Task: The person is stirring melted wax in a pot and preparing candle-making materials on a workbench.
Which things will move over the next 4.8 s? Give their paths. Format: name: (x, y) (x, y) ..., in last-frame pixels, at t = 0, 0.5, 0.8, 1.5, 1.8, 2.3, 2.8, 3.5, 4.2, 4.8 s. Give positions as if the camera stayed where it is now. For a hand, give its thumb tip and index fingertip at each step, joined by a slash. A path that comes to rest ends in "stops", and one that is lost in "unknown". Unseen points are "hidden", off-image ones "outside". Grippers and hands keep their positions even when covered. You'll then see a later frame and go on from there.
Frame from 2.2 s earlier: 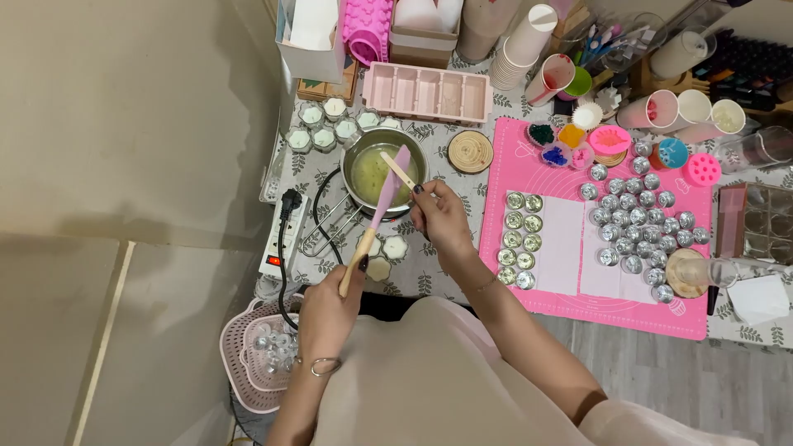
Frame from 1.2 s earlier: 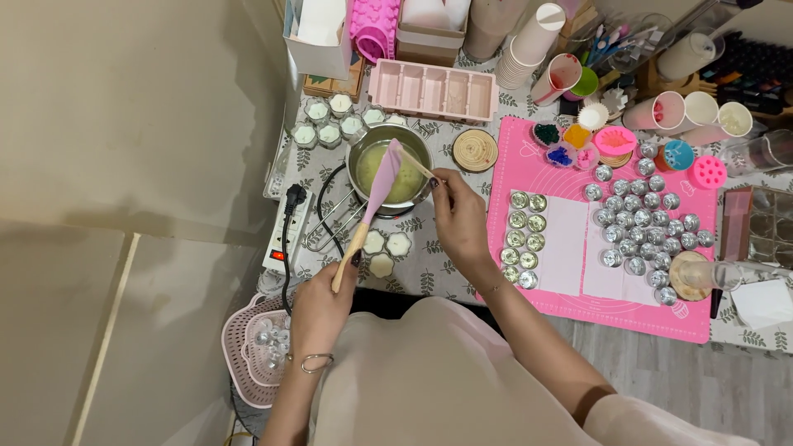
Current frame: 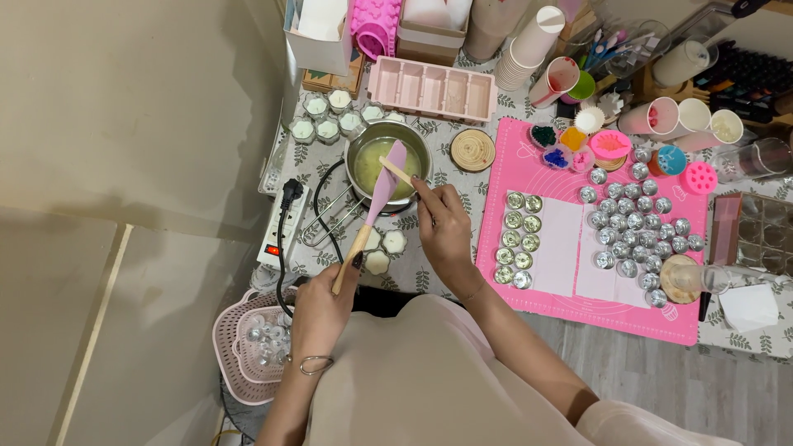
pink silicone spatula with wooden handle: (372, 217) (372, 218) (374, 219) (365, 212) (357, 209) (358, 222) (358, 215) (350, 220) stops
small wooden craft stick: (399, 173) (399, 176) (400, 179) (426, 167) (402, 181) (414, 170) (388, 176) (415, 152) (403, 155) (402, 159)
left hand: (353, 266)/(348, 282) (355, 266)/(348, 285) (358, 265)/(353, 287) (349, 262)/(344, 272) (341, 260)/(333, 260) (339, 271)/(330, 266) (338, 265)/(328, 250) (329, 271)/(316, 255) stops
right hand: (421, 202)/(414, 180) (423, 204)/(415, 181) (425, 206)/(416, 185) (448, 191)/(437, 180) (429, 204)/(421, 183) (436, 198)/(429, 178) (413, 202)/(405, 181) (432, 182)/(428, 162) (422, 182)/(417, 163) (423, 188)/(418, 166)

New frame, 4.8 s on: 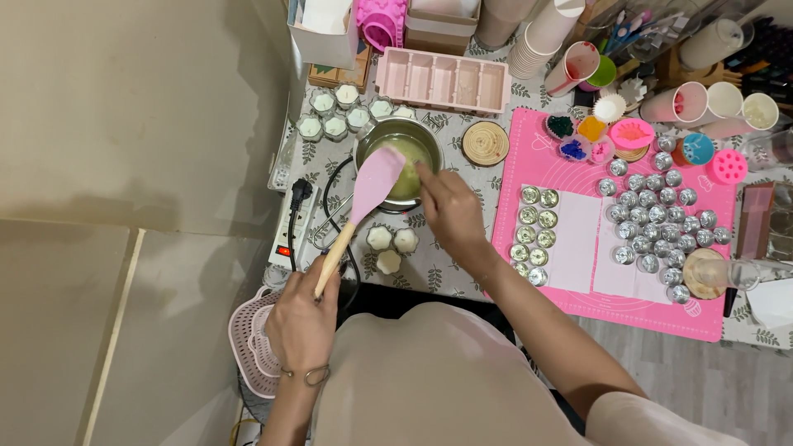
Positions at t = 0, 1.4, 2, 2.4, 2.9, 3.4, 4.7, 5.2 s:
pink silicone spatula with wooden handle: (353, 222) (363, 222) (353, 219) (353, 217) (353, 219) (364, 215) (346, 199) (374, 196)
small wooden craft stick: (403, 157) (418, 165) (429, 162) (413, 168) (445, 181) (473, 174) (763, 158) (772, 93)
left hand: (333, 275)/(320, 257) (332, 270)/(325, 253) (328, 266)/(319, 252) (327, 267)/(317, 251) (333, 271)/(322, 257) (348, 267)/(355, 274) (350, 254)/(368, 248) unknown
right hand: (424, 187)/(418, 164) (431, 178)/(426, 184) (445, 184)/(436, 191) (421, 189)/(426, 189) (474, 203)/(457, 207) (496, 202)/(486, 192) (773, 183)/(767, 180) outside

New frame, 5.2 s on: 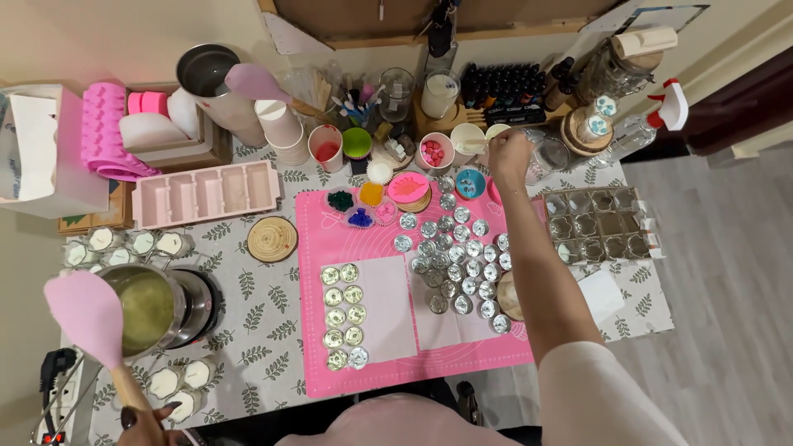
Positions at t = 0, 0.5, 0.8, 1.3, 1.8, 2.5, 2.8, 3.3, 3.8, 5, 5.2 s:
pink silicone spatula with wooden handle: (125, 367) (124, 370) (124, 373) (116, 372) (98, 388) (73, 427) (84, 419) (124, 351) (144, 315) (137, 306) (142, 300)
small wooden craft stick: (481, 142) (478, 149) (480, 150) (465, 183) (341, 220) (315, 240) stops
white paper cup: (466, 142) (466, 142) (472, 145) (448, 181) (328, 226) (300, 244) stops
small steel melting pot with wire handle: (136, 310) (136, 310) (136, 310) (136, 310) (136, 310) (136, 310) (136, 310) (136, 310) (193, 288) stops
right hand: (500, 140)/(499, 140) (484, 148)/(491, 144) (484, 147)/(495, 145) (467, 185)/(473, 175) (343, 220)/(348, 210) (129, 440)/(79, 420) (112, 441)/(73, 414) (109, 365)/(100, 350) (129, 332)/(134, 322) (119, 323)/(127, 318) (121, 312)/(132, 300)

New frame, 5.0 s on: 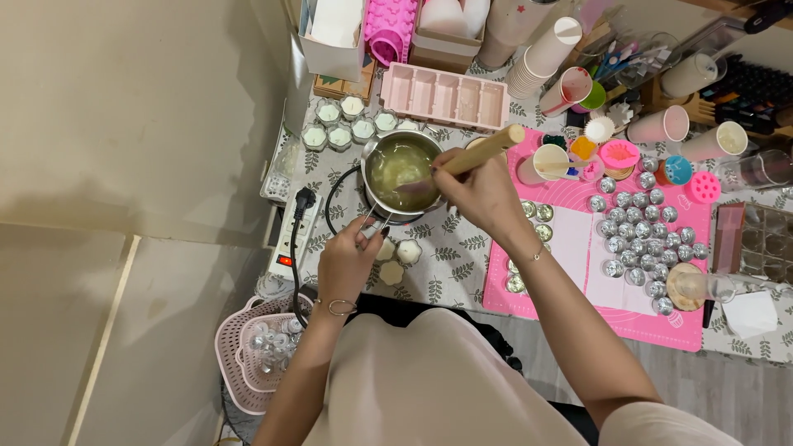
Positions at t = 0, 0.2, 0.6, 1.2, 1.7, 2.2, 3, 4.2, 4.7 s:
pink silicone spatula with wooden handle: (456, 164) (461, 160) (462, 161) (456, 155) (457, 150) (460, 169) (458, 183) (457, 182) (465, 185)
right hand: (439, 172)/(436, 172) (445, 163)/(444, 158) (445, 170)/(444, 164) (438, 166)/(440, 164) (439, 158)/(436, 157) (442, 174)/(435, 169) (441, 185)/(437, 182) (440, 184)/(431, 182) (446, 184)/(439, 182)

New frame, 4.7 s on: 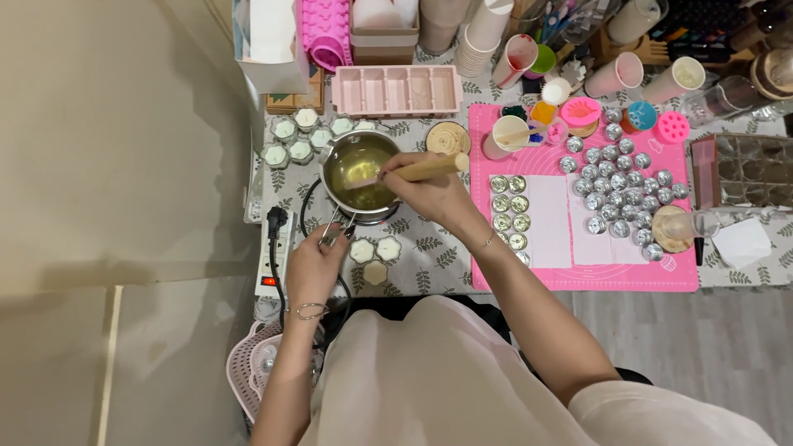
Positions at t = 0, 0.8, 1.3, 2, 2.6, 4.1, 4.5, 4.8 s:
pink silicone spatula with wooden handle: (406, 173) (407, 172) (404, 171) (400, 162) (399, 161) (392, 172) (391, 166) (401, 162)

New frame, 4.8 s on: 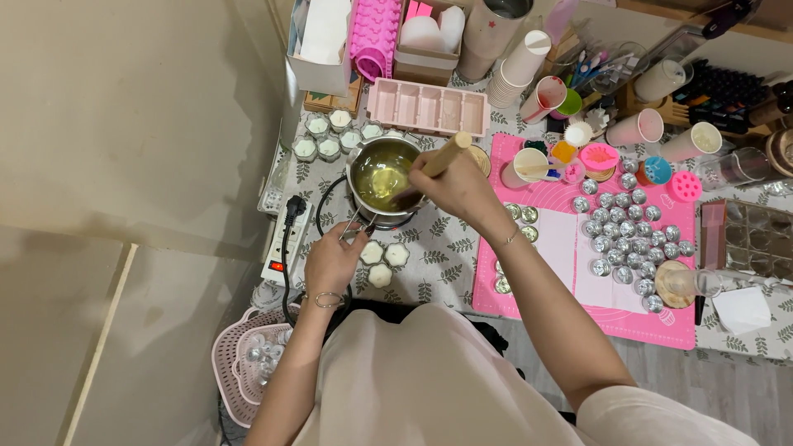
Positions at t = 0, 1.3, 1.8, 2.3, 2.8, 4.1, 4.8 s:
pink silicone spatula with wooden handle: (430, 168) (424, 162) (428, 161) (433, 160) (432, 157) (417, 160) (414, 159)
right hand: (411, 175)/(415, 176) (411, 166)/(408, 165) (411, 168)/(412, 167) (416, 165)/(417, 168) (414, 164)/(415, 167) (402, 167)/(403, 165) (396, 169)/(399, 168)

